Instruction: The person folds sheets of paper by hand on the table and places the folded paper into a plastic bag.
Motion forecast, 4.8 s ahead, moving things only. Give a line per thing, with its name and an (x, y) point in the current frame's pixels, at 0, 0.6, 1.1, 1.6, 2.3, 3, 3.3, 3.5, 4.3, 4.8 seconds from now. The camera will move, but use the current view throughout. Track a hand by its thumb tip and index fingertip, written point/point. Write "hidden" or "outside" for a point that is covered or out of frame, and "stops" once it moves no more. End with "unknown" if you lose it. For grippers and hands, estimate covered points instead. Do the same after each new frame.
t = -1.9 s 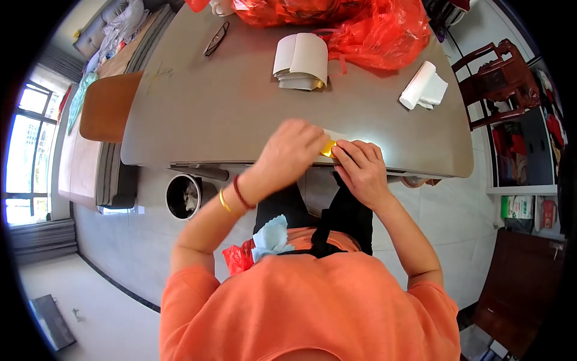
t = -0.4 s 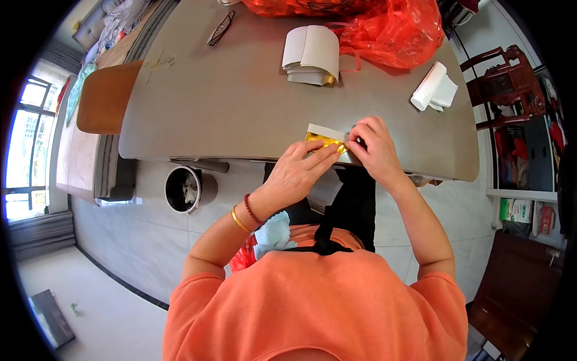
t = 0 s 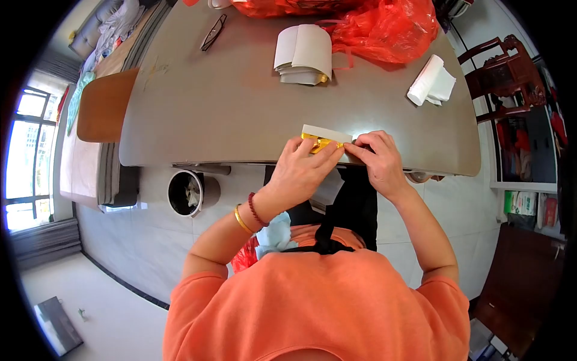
gold foil paper sheet: (325, 140) (327, 140) (331, 144) (330, 146) (333, 143) (331, 144) (330, 145) (327, 144) (328, 145) (333, 153)
left hand: (319, 167)/(338, 148) (313, 169)/(333, 152) (302, 169)/(314, 155) (310, 161)/(313, 152) (316, 152)/(312, 146) (316, 148)/(309, 144) (315, 148)/(308, 144) (305, 143)/(299, 136) (315, 144)/(312, 137) (316, 166)/(318, 153)
right hand: (359, 157)/(349, 145) (363, 157)/(354, 146) (343, 171)/(332, 152) (344, 172)/(333, 157) (341, 175)/(327, 157) (337, 173)/(324, 156) (338, 175)/(324, 158) (337, 173)/(326, 158) (339, 143)/(336, 133) (355, 154)/(349, 144)

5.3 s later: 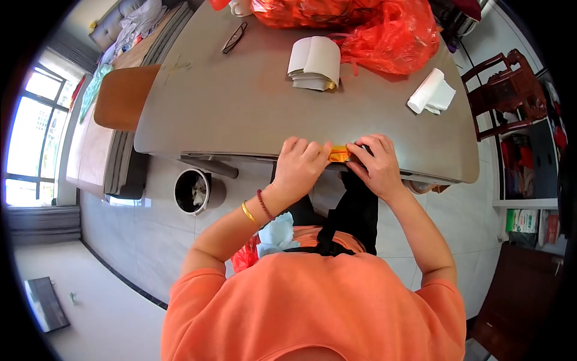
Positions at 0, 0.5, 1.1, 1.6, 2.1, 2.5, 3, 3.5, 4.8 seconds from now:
gold foil paper sheet: (337, 154) (347, 149) (344, 145) (347, 149) (339, 154) (319, 129) (318, 133) outside hidden
left hand: (326, 161)/(329, 146) (333, 150)/(333, 157) (335, 150)/(331, 134) (331, 159)/(345, 150) (322, 146)/(329, 136) (300, 126)/(305, 114) (301, 129)/(306, 118) (268, 115)/(263, 102) (271, 119)/(271, 112)
right hand: (351, 162)/(351, 146) (357, 153)/(352, 142) (356, 154)/(362, 159) (358, 150)/(367, 161) (350, 153)/(360, 163) (355, 135)/(368, 145) (334, 133)/(340, 136) outside (317, 61)/(320, 64)

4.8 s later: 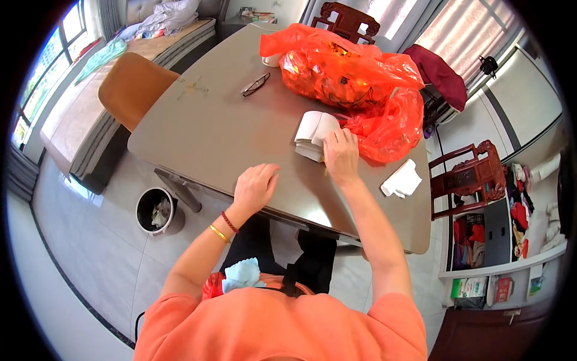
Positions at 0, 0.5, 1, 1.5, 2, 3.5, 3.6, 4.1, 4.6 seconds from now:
gold foil paper sheet: (325, 128) (324, 133) (327, 180) (316, 200) stops
left hand: (275, 175)/(277, 169) (278, 176)/(280, 168) (299, 198)/(309, 179) (301, 212)/(303, 206) (309, 214)/(316, 199) (298, 226)/(309, 209) (289, 223)/(300, 206) (295, 223)/(303, 207) (318, 244)/(327, 217)
right hand: (326, 139)/(328, 142) (325, 150)/(328, 150) (330, 189)/(332, 188) (329, 221)/(330, 217) (324, 200)/(330, 195) (323, 232)/(322, 213) (322, 232)/(322, 213) (329, 231)/(325, 216) (328, 231)/(325, 217)

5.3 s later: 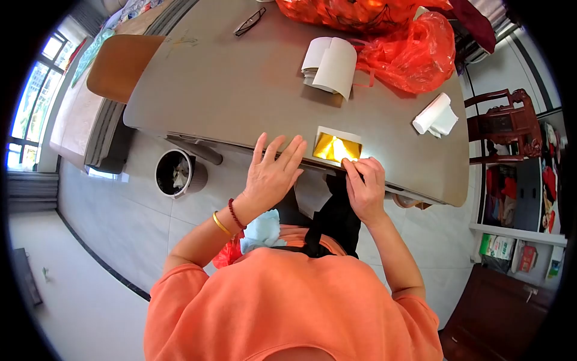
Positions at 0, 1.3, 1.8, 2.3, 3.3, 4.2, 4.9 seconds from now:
left hand: (297, 171)/(303, 141) (334, 167)/(337, 153) (335, 161)/(340, 144) (335, 150)/(335, 140) (339, 174)/(347, 144) (317, 169)/(323, 134) (338, 175)/(348, 144)
right hand: (350, 173)/(347, 162) (350, 172)/(355, 155) (353, 167)/(356, 153) (353, 159)/(357, 152) (353, 156)/(360, 142) (343, 175)/(346, 146) (358, 174)/(356, 151)

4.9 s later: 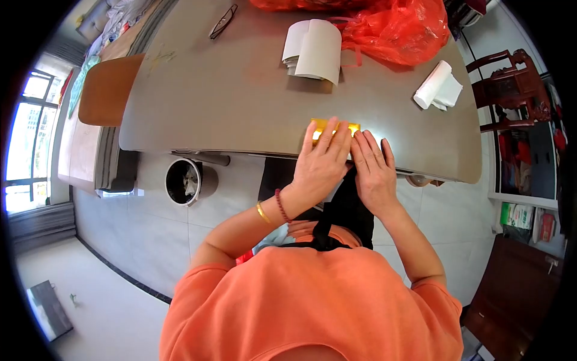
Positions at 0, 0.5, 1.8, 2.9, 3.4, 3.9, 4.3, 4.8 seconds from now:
gold foil paper sheet: (336, 134) (336, 134) (356, 150) (328, 138) stops
left hand: (339, 166)/(345, 133) (339, 175)/(346, 142) (344, 168)/(333, 119) (320, 168)/(334, 148) (315, 165)/(331, 148) (317, 161)/(333, 142) (316, 162)/(330, 144) (316, 166)/(335, 146)
right hand: (360, 163)/(354, 139) (360, 163)/(355, 138) (351, 169)/(351, 159) (349, 158)/(347, 150) (350, 152)/(351, 144) (349, 146)/(352, 141) (343, 138)/(350, 137) (342, 137)/(350, 136)

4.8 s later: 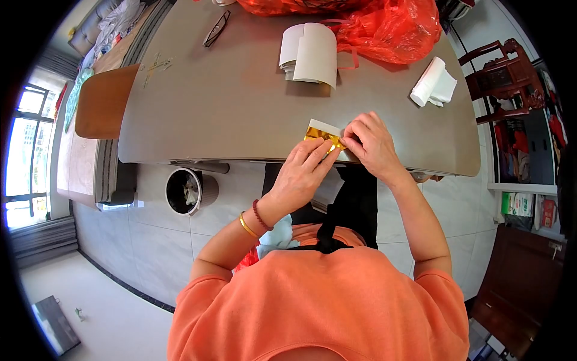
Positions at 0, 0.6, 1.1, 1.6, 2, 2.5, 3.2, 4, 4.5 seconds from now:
gold foil paper sheet: (326, 138) (329, 139) (331, 139) (330, 139) (339, 140) (336, 144) (339, 139) (337, 141) (336, 143)
left hand: (319, 169)/(336, 149) (322, 169)/(338, 150) (317, 171)/(335, 151) (319, 170)/(335, 151) (313, 172)/(324, 153) (315, 159)/(321, 149) (322, 146)/(318, 141) (321, 141)/(320, 129) (325, 141)/(322, 128)
right hand: (343, 139)/(350, 137) (363, 157)/(354, 144) (364, 158)/(356, 145) (368, 155)/(361, 143) (348, 167)/(339, 148) (348, 167)/(340, 153) (345, 169)/(334, 151) (342, 167)/(335, 153) (347, 140)/(343, 128)

